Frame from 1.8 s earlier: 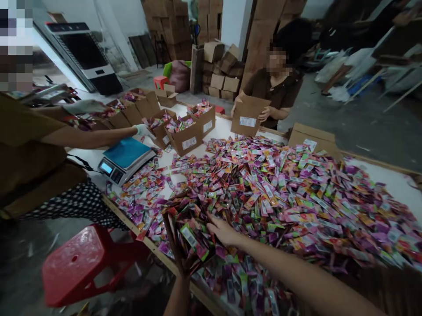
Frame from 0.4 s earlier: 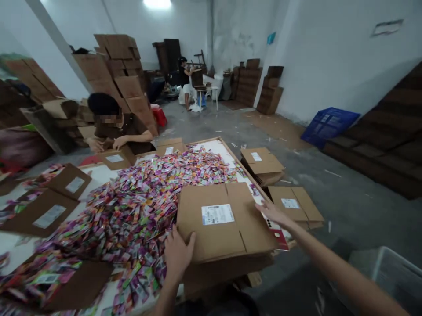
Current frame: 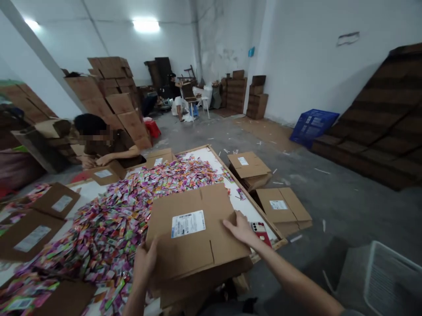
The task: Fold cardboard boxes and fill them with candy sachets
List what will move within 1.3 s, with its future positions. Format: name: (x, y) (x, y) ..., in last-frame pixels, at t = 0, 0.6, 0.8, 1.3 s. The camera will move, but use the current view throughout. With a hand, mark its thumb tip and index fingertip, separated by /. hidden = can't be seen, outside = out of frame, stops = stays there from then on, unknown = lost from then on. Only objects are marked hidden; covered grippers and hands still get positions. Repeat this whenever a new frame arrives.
brown cardboard box with white label: (194, 230) (176, 215) (186, 221) (215, 215)
left hand: (156, 232)/(154, 235) (121, 209)/(117, 208) (128, 203)/(127, 189) (187, 195)/(172, 217)
right hand: (222, 219)/(227, 209) (223, 174)/(229, 163) (214, 185)/(209, 164) (227, 170)/(218, 164)

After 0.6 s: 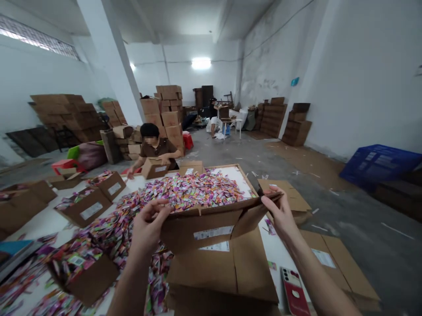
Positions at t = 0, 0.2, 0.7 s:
brown cardboard box with white label: (212, 225) (223, 233) (249, 238)
left hand: (175, 204)/(168, 203) (183, 201)/(179, 190) (226, 209)/(210, 225)
right hand: (262, 197)/(267, 187) (254, 206)/(248, 184) (268, 194)/(254, 185)

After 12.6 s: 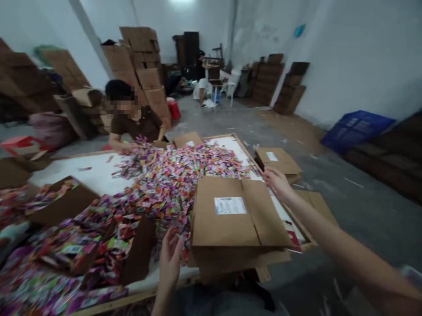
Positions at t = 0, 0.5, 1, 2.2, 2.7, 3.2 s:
brown cardboard box with white label: (236, 212) (236, 212) (240, 189) (272, 211) (260, 210) (262, 212)
left hand: (177, 240)/(170, 231) (211, 219)/(191, 218) (180, 176)/(180, 179) (287, 231)/(259, 238) (266, 210)/(249, 195) (282, 253)/(267, 181)
right hand: (259, 173)/(256, 170) (266, 206)/(268, 208) (318, 175)/(313, 171) (277, 181)/(279, 149) (296, 202)/(284, 204) (291, 203)/(292, 177)

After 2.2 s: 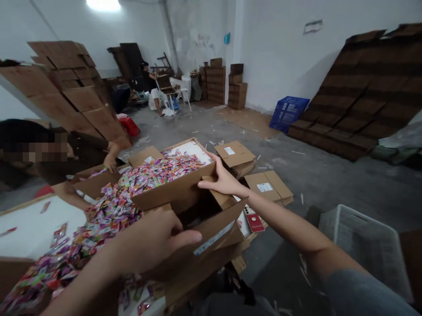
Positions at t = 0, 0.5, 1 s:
left hand: (199, 235)/(177, 253) (193, 218)/(179, 207) (210, 254)/(199, 186)
right hand: (200, 185)/(205, 153) (217, 200)/(215, 203) (219, 201)/(225, 173)

